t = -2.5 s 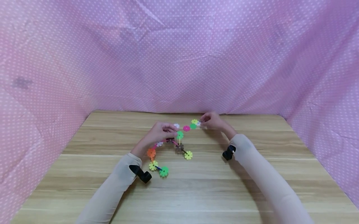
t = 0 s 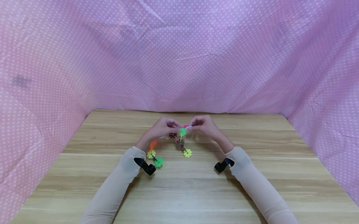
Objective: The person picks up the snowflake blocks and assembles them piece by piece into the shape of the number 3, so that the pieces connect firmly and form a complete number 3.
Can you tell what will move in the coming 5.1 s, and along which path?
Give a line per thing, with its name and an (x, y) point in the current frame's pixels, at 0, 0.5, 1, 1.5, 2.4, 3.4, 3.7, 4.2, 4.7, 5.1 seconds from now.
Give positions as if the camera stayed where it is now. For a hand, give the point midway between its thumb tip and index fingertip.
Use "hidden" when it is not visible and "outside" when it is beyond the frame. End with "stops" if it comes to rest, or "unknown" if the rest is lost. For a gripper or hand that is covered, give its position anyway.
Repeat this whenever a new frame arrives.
right hand: (188, 128) (187, 129) (187, 130) (186, 130) (195, 125) (193, 122) (195, 124) (196, 124) (191, 125) (189, 125)

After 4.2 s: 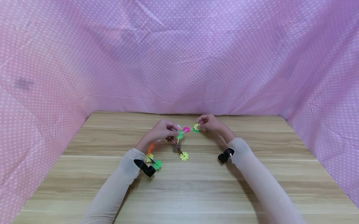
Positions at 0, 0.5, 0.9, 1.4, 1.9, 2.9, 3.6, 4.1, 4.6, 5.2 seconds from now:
yellow snowflake block: (197, 127) (192, 128) (190, 128) (189, 128) (188, 129) (187, 126) (184, 129) stops
right hand: (196, 126) (191, 127) (190, 127) (188, 127) (188, 128) (188, 125) (184, 128) (188, 126) (196, 123) (196, 130)

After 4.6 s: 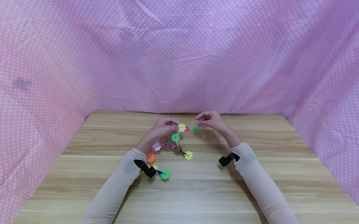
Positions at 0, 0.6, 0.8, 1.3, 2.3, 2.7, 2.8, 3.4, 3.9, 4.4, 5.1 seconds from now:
green snowflake block: (195, 129) (195, 129) (195, 129) (196, 130) (193, 131) (191, 129) (190, 129) (188, 127) stops
right hand: (196, 122) (196, 129) (194, 130) (195, 131) (193, 130) (190, 129) (189, 129) (189, 128) (186, 128) stops

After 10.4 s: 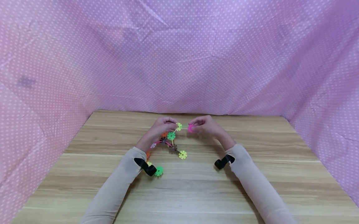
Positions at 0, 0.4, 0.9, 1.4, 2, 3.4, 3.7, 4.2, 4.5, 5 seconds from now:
multicolored snowflake block assembly: (168, 144) (168, 143) (168, 143) (168, 143) (168, 144) (166, 142) (166, 141) (166, 141) (169, 142) (176, 148)
pink snowflake block: (191, 128) (190, 125) (190, 125) (189, 126) (188, 124) (188, 124) (187, 124) stops
right hand: (190, 128) (190, 124) (189, 124) (188, 124) (187, 123) (187, 122) (187, 121) (186, 121) (187, 120) (185, 119)

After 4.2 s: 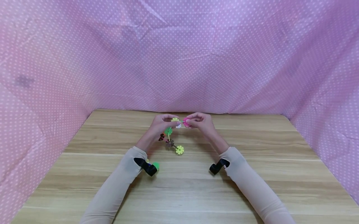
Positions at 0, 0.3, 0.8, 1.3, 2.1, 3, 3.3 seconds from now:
multicolored snowflake block assembly: (166, 141) (169, 141) (175, 148) (171, 152) stops
white snowflake block: hidden hidden (176, 134) (170, 137) stops
yellow snowflake block: (176, 121) (178, 124) (177, 129) (170, 131) (166, 130) stops
green snowflake block: (181, 122) (183, 123) (182, 124) (174, 127) (170, 126) stops
pink snowflake block: (186, 123) (188, 121) (186, 120) (179, 122) (174, 122) stops
right hand: (185, 120) (187, 119) (184, 118) (177, 120) (179, 126) (178, 129) (181, 131)

